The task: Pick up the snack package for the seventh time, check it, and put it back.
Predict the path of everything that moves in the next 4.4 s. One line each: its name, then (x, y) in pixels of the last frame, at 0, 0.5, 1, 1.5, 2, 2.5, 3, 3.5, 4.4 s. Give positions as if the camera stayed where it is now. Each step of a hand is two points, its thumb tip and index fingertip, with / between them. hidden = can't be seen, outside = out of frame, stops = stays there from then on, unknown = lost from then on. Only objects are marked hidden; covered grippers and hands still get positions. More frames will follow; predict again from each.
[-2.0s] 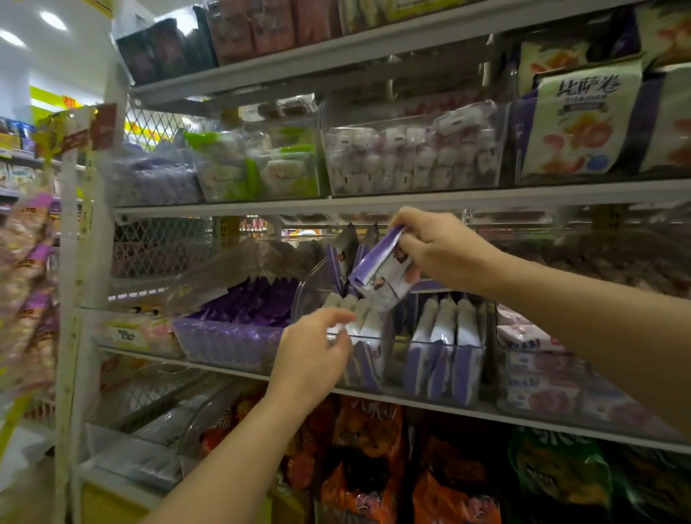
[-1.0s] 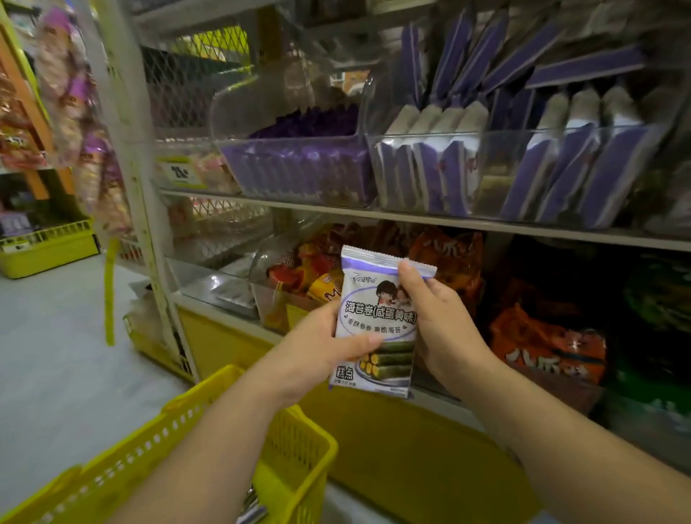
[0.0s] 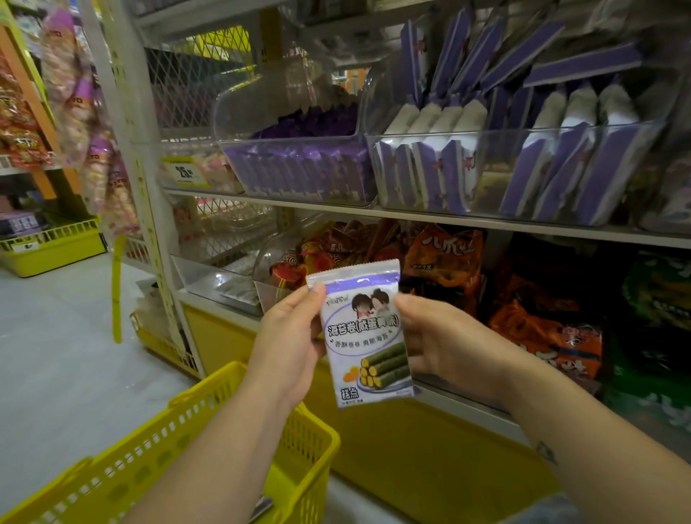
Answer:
white and purple seaweed roll packet: (363, 334) (364, 315) (369, 300) (365, 295) (360, 306) (344, 299) (326, 293) (346, 288) (343, 281)
left hand: (325, 286)/(347, 289) (346, 314)/(359, 298) (344, 319)/(339, 273) (363, 308)/(375, 283) (347, 295)/(331, 258) (332, 286)/(308, 254) (304, 269)/(311, 261) (361, 314)/(293, 269) (324, 279)/(324, 257)
right hand: (387, 294)/(356, 309) (389, 320)/(368, 335) (389, 308)/(375, 321) (374, 308)/(374, 293) (366, 321)/(375, 271) (350, 331)/(361, 270) (388, 287)/(375, 288) (378, 297)/(377, 304) (380, 299)/(364, 268)

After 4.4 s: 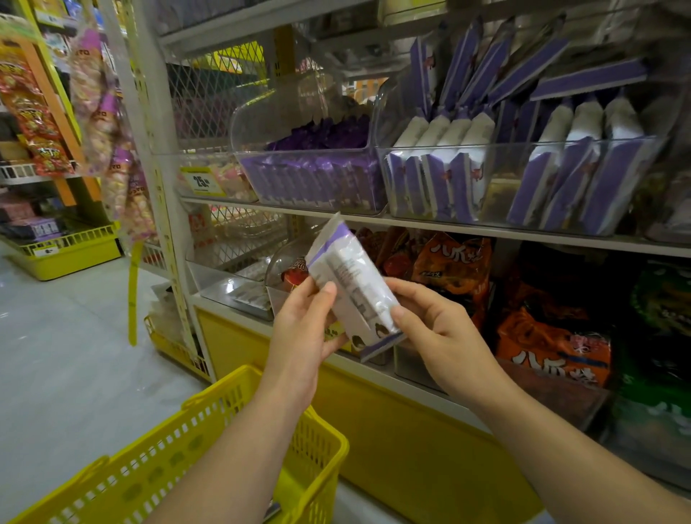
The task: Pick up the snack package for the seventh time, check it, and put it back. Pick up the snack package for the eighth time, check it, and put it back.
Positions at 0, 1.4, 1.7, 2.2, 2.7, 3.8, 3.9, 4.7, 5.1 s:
white and purple seaweed roll packet: (354, 287) (515, 98) (510, 137) (510, 154) (510, 172) stops
white and purple seaweed roll packet: (541, 167) (541, 167) (541, 167) (541, 167) (587, 0) (361, 325) (360, 330) (359, 355) (365, 333)
left hand: (336, 285)/(336, 264) (522, 72)/(495, 74) (505, 121)/(489, 144) (493, 131)/(496, 148) (470, 104)/(494, 139) (364, 338)/(362, 310) (356, 313)/(361, 304) (318, 301)/(346, 303) (341, 329)/(360, 325)
right hand: (390, 305)/(374, 275) (541, 144)/(523, 149) (550, 135)/(512, 158) (524, 144)/(498, 162) outside (383, 282)/(371, 296) (383, 286)/(375, 299) (378, 299)/(359, 315) (376, 334)/(359, 351)

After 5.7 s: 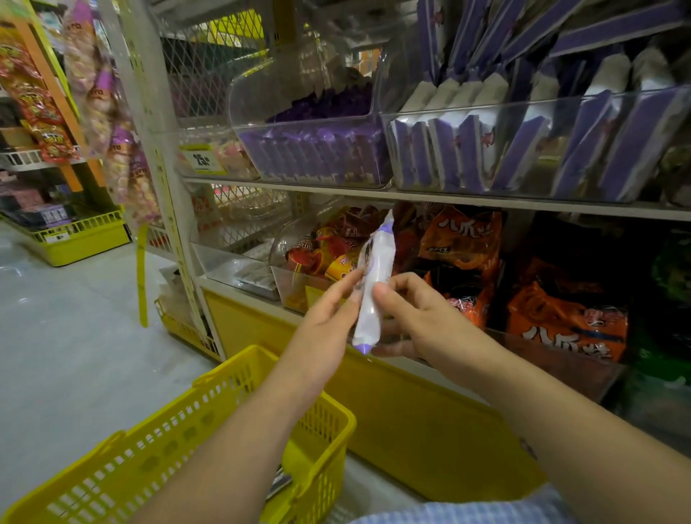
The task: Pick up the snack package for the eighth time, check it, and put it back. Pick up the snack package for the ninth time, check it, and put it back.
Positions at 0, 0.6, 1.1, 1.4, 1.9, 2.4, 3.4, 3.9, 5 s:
white and purple seaweed roll packet: (375, 283) (360, 299) (332, 282) (343, 281) (359, 290) (371, 279) (390, 261) outside outside
left hand: (364, 289)/(373, 266) (350, 291)/(343, 259) (308, 283)/(311, 264) (323, 286)/(319, 262) (364, 285)/(328, 249) (376, 305)/(363, 265) (382, 296)/(370, 226) outside outside
right hand: (372, 288)/(369, 295) (363, 311)/(368, 252) (385, 287)/(392, 290) (400, 276)/(397, 284) (381, 287)/(356, 290) (382, 278)/(355, 266) (414, 253)/(422, 207) (569, 79)/outside outside

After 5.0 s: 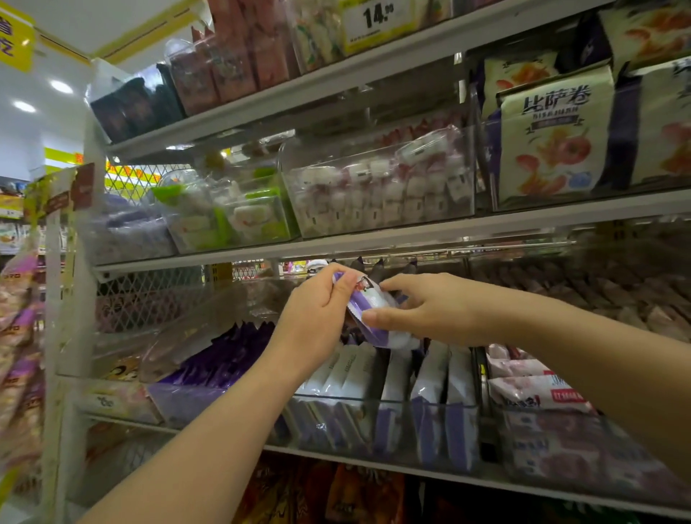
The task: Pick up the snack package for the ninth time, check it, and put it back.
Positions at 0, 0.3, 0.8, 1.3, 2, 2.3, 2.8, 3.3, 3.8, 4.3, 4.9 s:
white and purple seaweed roll packet: (370, 308) (394, 361) (389, 366) (397, 363) hidden hidden hidden (397, 412) stops
white and purple seaweed roll packet: (429, 403) (429, 403) (429, 403) (429, 426) (416, 358) (410, 319) (272, 450) outside outside outside outside
left hand: (349, 268)/(363, 290) (391, 314)/(395, 329) (407, 365)/(406, 337) (406, 377)/(409, 345) (390, 376)/(403, 384) (383, 383)/(400, 379) (268, 429)/(300, 419) outside outside outside outside
right hand: (357, 313)/(370, 295) (393, 391)/(441, 387) (416, 413)/(401, 405) (425, 388)/(404, 387) (405, 314)/(407, 322) (426, 267)/(428, 282) (316, 488)/(305, 492) outside outside outside outside

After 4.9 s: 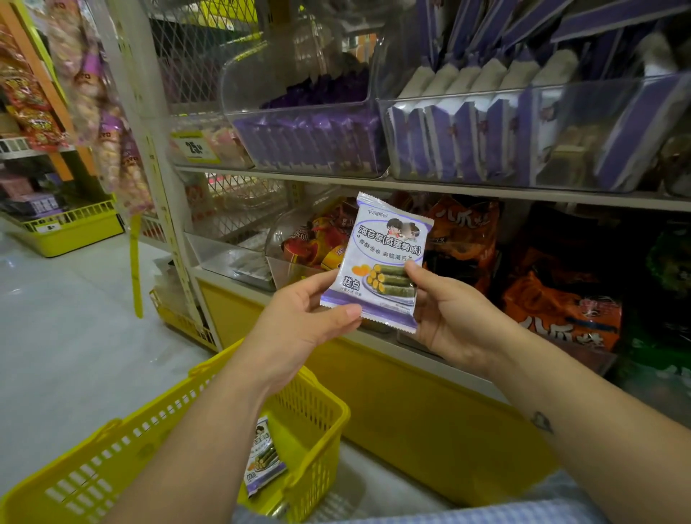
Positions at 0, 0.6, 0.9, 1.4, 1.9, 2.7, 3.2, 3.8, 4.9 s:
white and purple seaweed roll packet: (379, 261) (393, 271) (369, 270) (355, 288) (319, 269) (342, 270) (357, 269) (362, 279) (397, 232)
left hand: (360, 315)/(356, 269) (418, 334)/(390, 268) (371, 309)/(376, 266) (338, 274)/(332, 242) (287, 260)/(289, 243) (324, 268)/(304, 246) (343, 285)/(338, 253) (380, 327)/(324, 245) (391, 276)/(364, 210)
right hand: (402, 264)/(369, 274) (377, 277)/(366, 283) (380, 268)/(369, 279) (365, 281)/(370, 216) (372, 295)/(376, 287) (399, 276)/(393, 285) (380, 257)/(355, 269) (370, 280)/(349, 265) (426, 232)/(449, 179)

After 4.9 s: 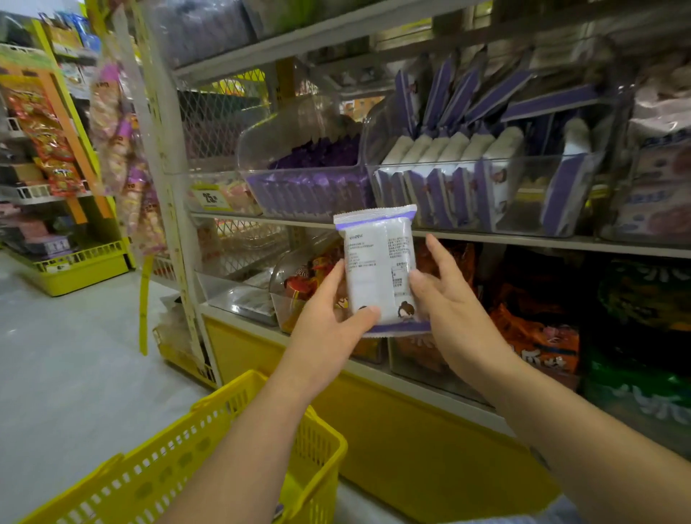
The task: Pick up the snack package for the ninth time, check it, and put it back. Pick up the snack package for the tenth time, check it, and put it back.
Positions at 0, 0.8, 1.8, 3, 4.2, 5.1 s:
white and purple seaweed roll packet: (382, 271) (507, 104) (505, 143) (509, 184) (521, 182) (521, 182)
white and purple seaweed roll packet: (568, 178) (560, 193) (545, 164) (565, 103) (382, 332) (369, 358)
left hand: (378, 308)/(355, 254) (506, 73)/(501, 66) (529, 114)/(524, 105) (488, 137)/(510, 142) (384, 349)/(377, 300) (330, 304)/(350, 310)
right hand: (405, 271)/(423, 229) (568, 134)/(540, 144) (555, 99)/(545, 107) (568, 32)/(578, 32) (385, 303)/(378, 298) (384, 321)/(363, 338)

